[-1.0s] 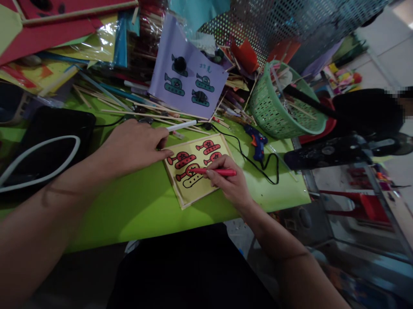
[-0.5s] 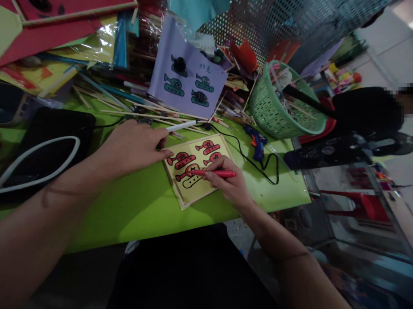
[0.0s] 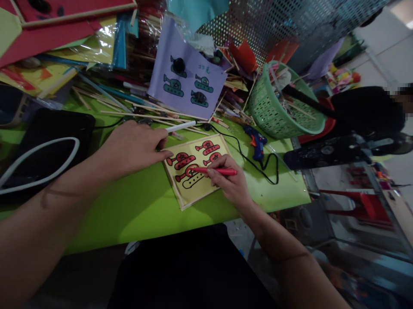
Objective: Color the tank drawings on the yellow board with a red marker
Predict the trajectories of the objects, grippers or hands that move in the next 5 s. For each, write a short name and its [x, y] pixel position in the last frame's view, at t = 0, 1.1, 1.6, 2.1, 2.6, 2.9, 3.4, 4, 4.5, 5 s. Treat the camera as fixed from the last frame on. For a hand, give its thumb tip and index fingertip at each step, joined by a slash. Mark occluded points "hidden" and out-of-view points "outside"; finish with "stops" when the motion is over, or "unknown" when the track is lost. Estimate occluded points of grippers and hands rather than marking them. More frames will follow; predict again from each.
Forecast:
right hand: [205, 168]/[210, 169] [207, 166]/[212, 169] [208, 165]/[213, 169] [208, 164]/[215, 169] [211, 163]/[217, 168] stops

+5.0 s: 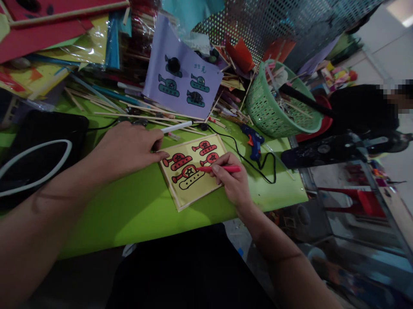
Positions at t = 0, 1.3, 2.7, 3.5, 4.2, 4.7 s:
right hand: [209, 163]/[215, 169] [206, 163]/[213, 169] [207, 166]/[214, 172] [206, 168]/[212, 172] stops

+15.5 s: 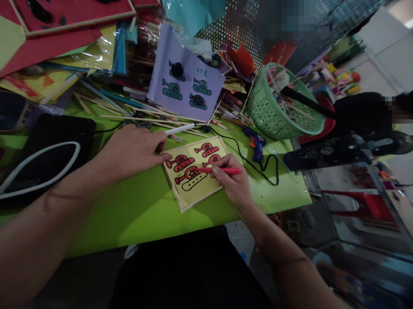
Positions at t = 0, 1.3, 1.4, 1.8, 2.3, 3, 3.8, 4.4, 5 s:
right hand: [208, 165]/[215, 170] [205, 167]/[211, 170] [205, 167]/[211, 170] [204, 169]/[209, 170] stops

